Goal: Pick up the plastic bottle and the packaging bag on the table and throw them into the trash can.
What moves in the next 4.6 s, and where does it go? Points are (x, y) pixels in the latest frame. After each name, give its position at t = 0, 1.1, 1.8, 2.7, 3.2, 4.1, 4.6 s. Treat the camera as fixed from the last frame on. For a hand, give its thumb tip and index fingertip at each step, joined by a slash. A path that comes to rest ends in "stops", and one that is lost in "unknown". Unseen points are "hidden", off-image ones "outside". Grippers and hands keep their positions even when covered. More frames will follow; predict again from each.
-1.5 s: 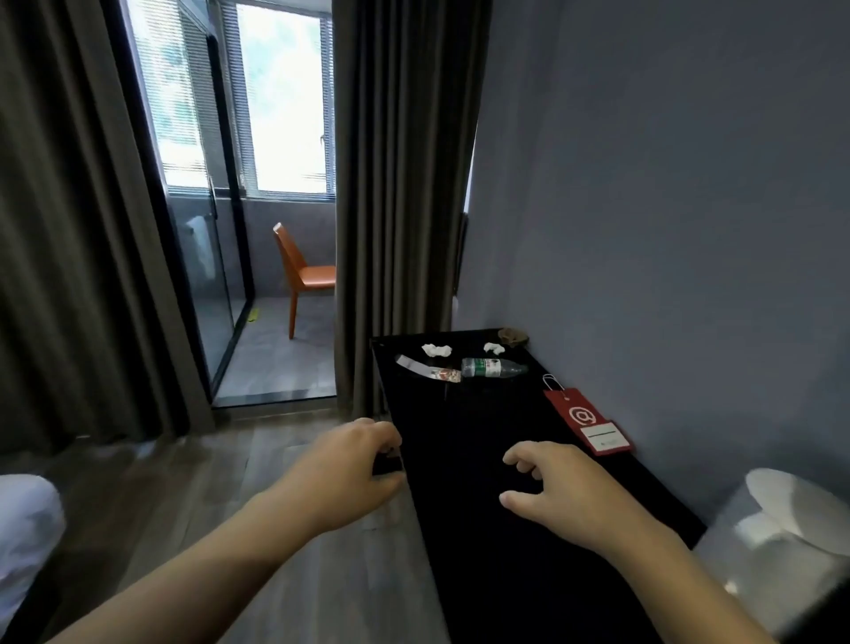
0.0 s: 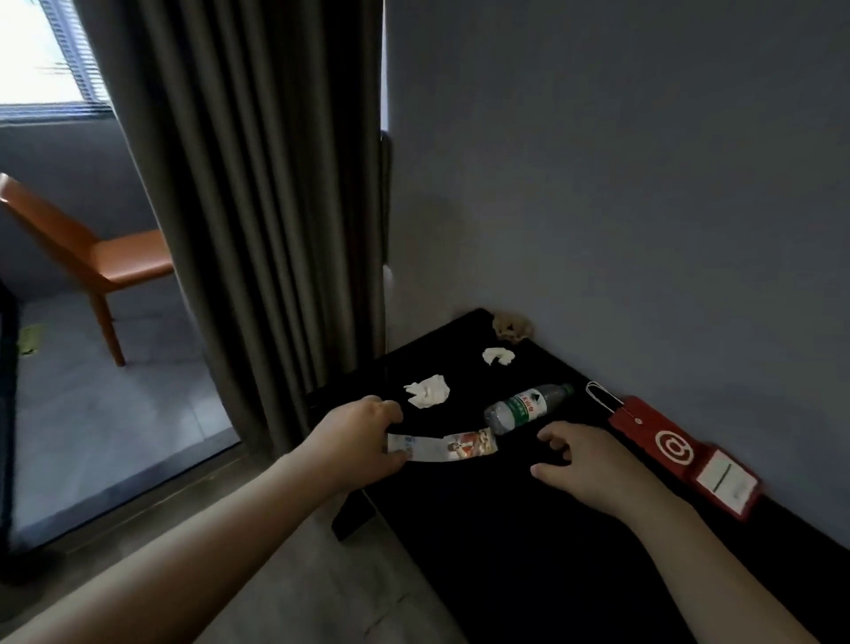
clear plastic bottle with green cap: (527, 406) (528, 405) (547, 411) (549, 410) (549, 410) (549, 415) (575, 415)
long printed plastic snack wrapper: (442, 446) (454, 443) (444, 407) (489, 364) (504, 370) (470, 383) (498, 368)
larger crumpled white tissue: (428, 390) (428, 390) (431, 386) hidden hidden hidden (491, 389)
left hand: (414, 446)/(408, 410) (438, 456)/(433, 425) (427, 405)/(430, 398) (487, 365)/(491, 347) (499, 370)/(509, 352) (468, 381)/(469, 372) (505, 362)/(508, 350)
right hand: (530, 468)/(533, 431) (497, 410)/(517, 393) (517, 429)/(541, 398) (521, 413)/(561, 390) (520, 413)/(563, 389) (524, 414)/(566, 392) (538, 399)/(599, 387)

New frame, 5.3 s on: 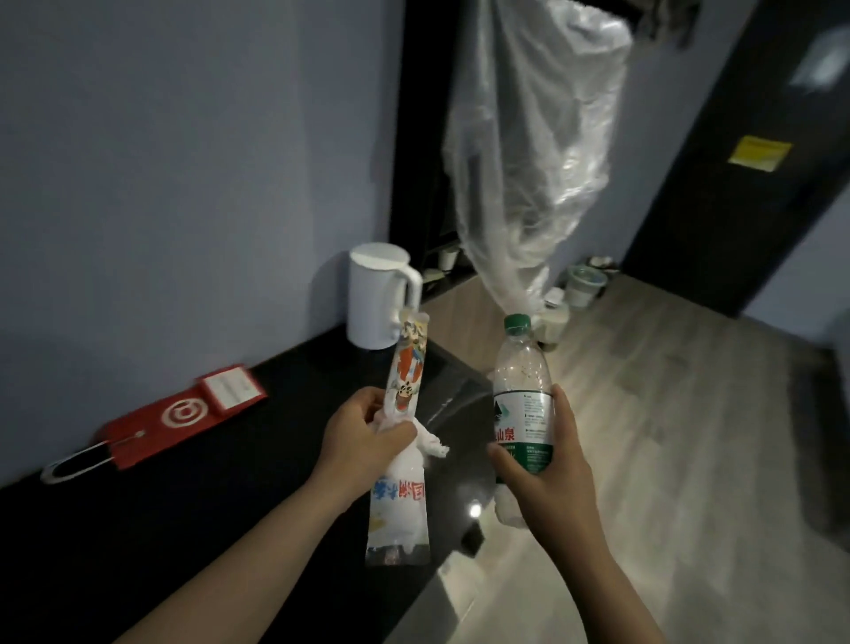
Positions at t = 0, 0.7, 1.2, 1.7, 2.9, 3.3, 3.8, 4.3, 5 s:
clear plastic bottle with green cap: (522, 416) (789, 372) (820, 312) (840, 273) (756, 217) (728, 210) (691, 202) (679, 198) (629, 225)
long printed plastic snack wrapper: (401, 438) (605, 389) (665, 349) (694, 311) (661, 256) (647, 247) (628, 236) (622, 228) (595, 242)
larger crumpled white tissue: (428, 441) (662, 383) (717, 331) (748, 293) (694, 240) (676, 232) (651, 219) (644, 215) hidden
left hand: (414, 423)/(405, 399) (678, 354)/(682, 344) (732, 294)/(730, 291) (774, 258)/(768, 263) (710, 214)/(710, 215) (688, 208)/(689, 206) (661, 197)/(662, 195) (654, 193)/(654, 192) (617, 207)/(617, 206)
right hand: (490, 450)/(547, 377) (753, 388)/(824, 353) (789, 323)/(849, 300) (821, 281)/outside (750, 224)/(767, 212) (723, 216)/(732, 206) (688, 206)/(697, 199) (677, 200)/(679, 195) (630, 221)/(628, 226)

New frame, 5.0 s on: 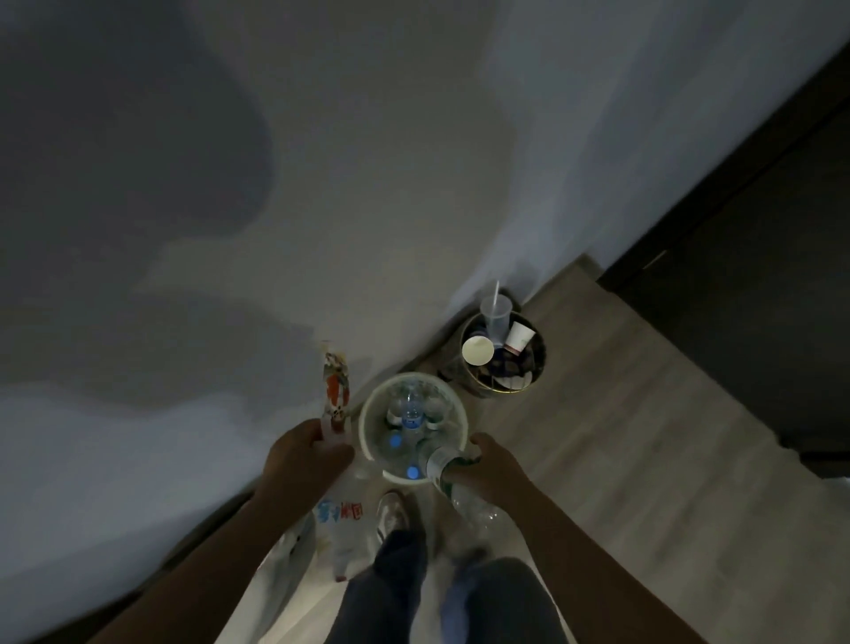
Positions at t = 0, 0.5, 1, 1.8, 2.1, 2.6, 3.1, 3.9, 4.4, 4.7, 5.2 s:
clear plastic bottle with green cap: (445, 467) (436, 413) hidden hidden hidden hidden hidden hidden hidden hidden hidden
long printed plastic snack wrapper: (339, 458) (361, 445) (460, 381) (546, 318) (550, 351) (550, 351) (550, 351) (551, 355) (593, 333) (599, 339) (540, 338)
larger crumpled white tissue: hidden hidden (486, 377) (494, 335) stops
left hand: (348, 445)/(346, 443) (384, 403)/(381, 401) (494, 347)/(486, 336) (507, 337)/(498, 327) (513, 336)/(506, 329) (581, 342)/(572, 340) (555, 376)/(544, 374) (549, 377)/(540, 374) (574, 364)/(563, 360) (569, 367)/(556, 364) (524, 387)/(510, 384)
right hand: (440, 468)/(465, 438) (442, 415)/(453, 397) (554, 400)/(558, 387) (576, 387)/(581, 376) (578, 380)/(583, 370) (610, 349)/(607, 337) (571, 356)/(564, 345) (566, 362)/(560, 352) (612, 341)/(605, 336) (616, 333)/(607, 332) (554, 328)/(542, 318)

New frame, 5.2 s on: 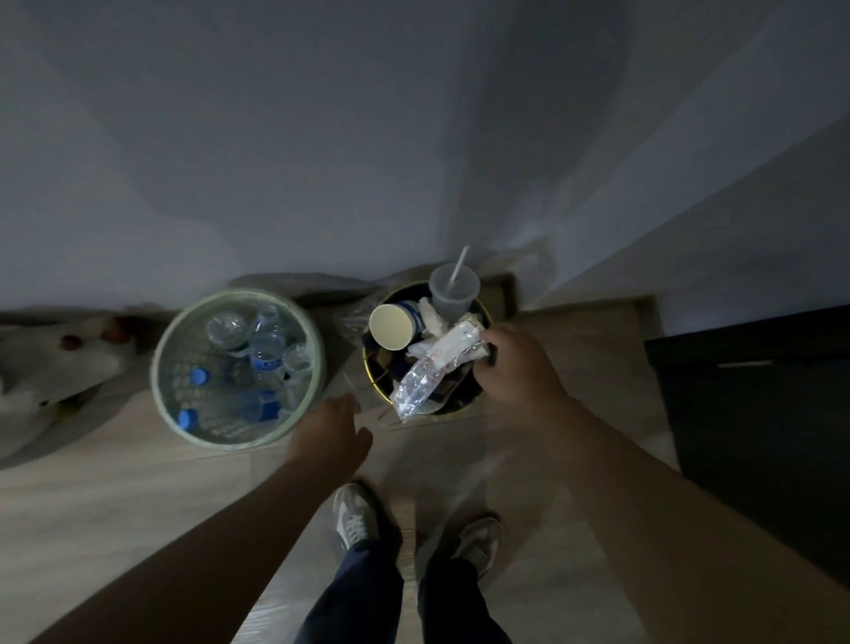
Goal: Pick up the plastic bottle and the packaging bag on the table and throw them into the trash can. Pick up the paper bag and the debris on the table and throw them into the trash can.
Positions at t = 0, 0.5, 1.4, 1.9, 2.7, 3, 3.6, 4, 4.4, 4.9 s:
left hand: (366, 420)/(358, 401) (324, 399)/(317, 376) unknown
right hand: (482, 363)/(481, 337) (467, 373)/(458, 339) unknown

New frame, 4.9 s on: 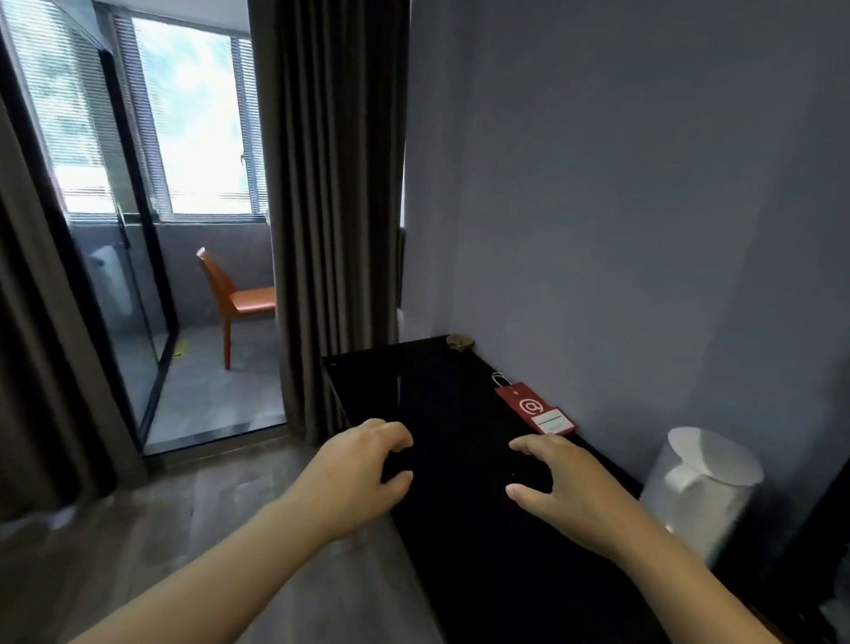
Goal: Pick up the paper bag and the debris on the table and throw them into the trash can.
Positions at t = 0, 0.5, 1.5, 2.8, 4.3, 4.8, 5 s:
brown cardboard cup holder: (460, 341) (460, 341) (460, 341) (457, 347) (391, 383) (342, 530) outside
red paper bag with white handles: (534, 409) (534, 409) (534, 409) (500, 425) (332, 504) outside outside
left hand: (417, 469)/(420, 438) (421, 371)/(426, 360) (434, 342)/(442, 338) (455, 350)/(452, 353) (388, 397)/(385, 395) (348, 567)/(351, 560) outside
right hand: (505, 484)/(505, 436) (481, 394)/(488, 374) (477, 379)/(494, 374) (470, 392)/(507, 394) (339, 420)/(338, 415) outside/(196, 633) outside

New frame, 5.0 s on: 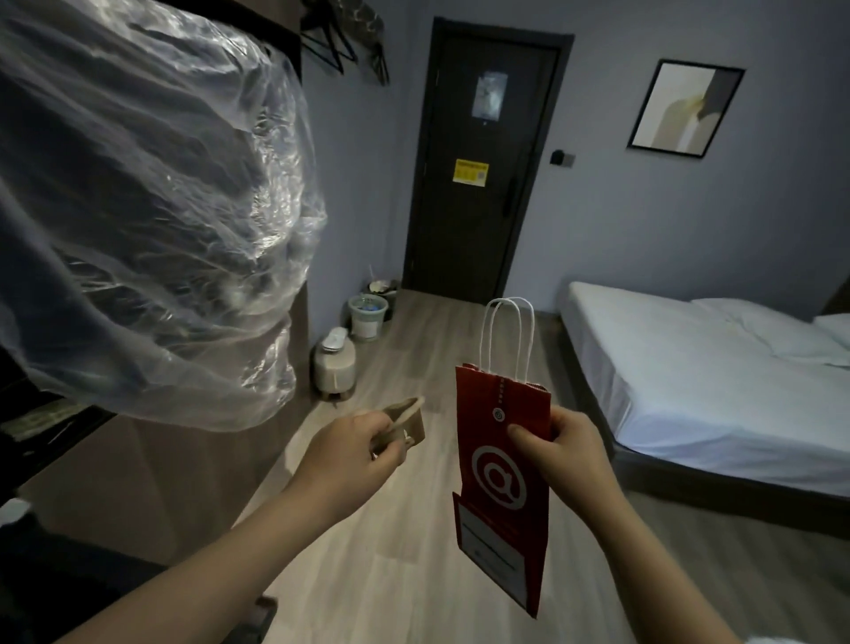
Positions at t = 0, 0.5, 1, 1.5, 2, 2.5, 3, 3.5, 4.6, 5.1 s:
brown cardboard cup holder: (402, 425) (437, 295) (459, 243) (429, 214) (428, 205) (434, 200) (418, 193) (418, 200) (395, 224) (389, 256)
red paper bag with white handles: (502, 483) (485, 355) (491, 289) (456, 250) (451, 238) (453, 223) (437, 212) (437, 214) (407, 234) (396, 259)
left hand: (401, 439)/(390, 454) (429, 331)/(417, 338) (446, 274)/(437, 280) (421, 243)/(414, 246) (418, 231)/(416, 229) (425, 223)/(425, 223) (412, 213)/(410, 216) (411, 217)/(411, 219) (392, 240)/(395, 238) (389, 269)/(387, 271)
right hand: (505, 425)/(505, 421) (490, 331)/(490, 327) (493, 275)/(494, 270) (461, 241)/(460, 238) (456, 230)/(454, 230) (457, 218)/(456, 218) (442, 210)/(441, 208) (440, 210)/(438, 211) (410, 235)/(411, 236) (400, 260)/(400, 263)

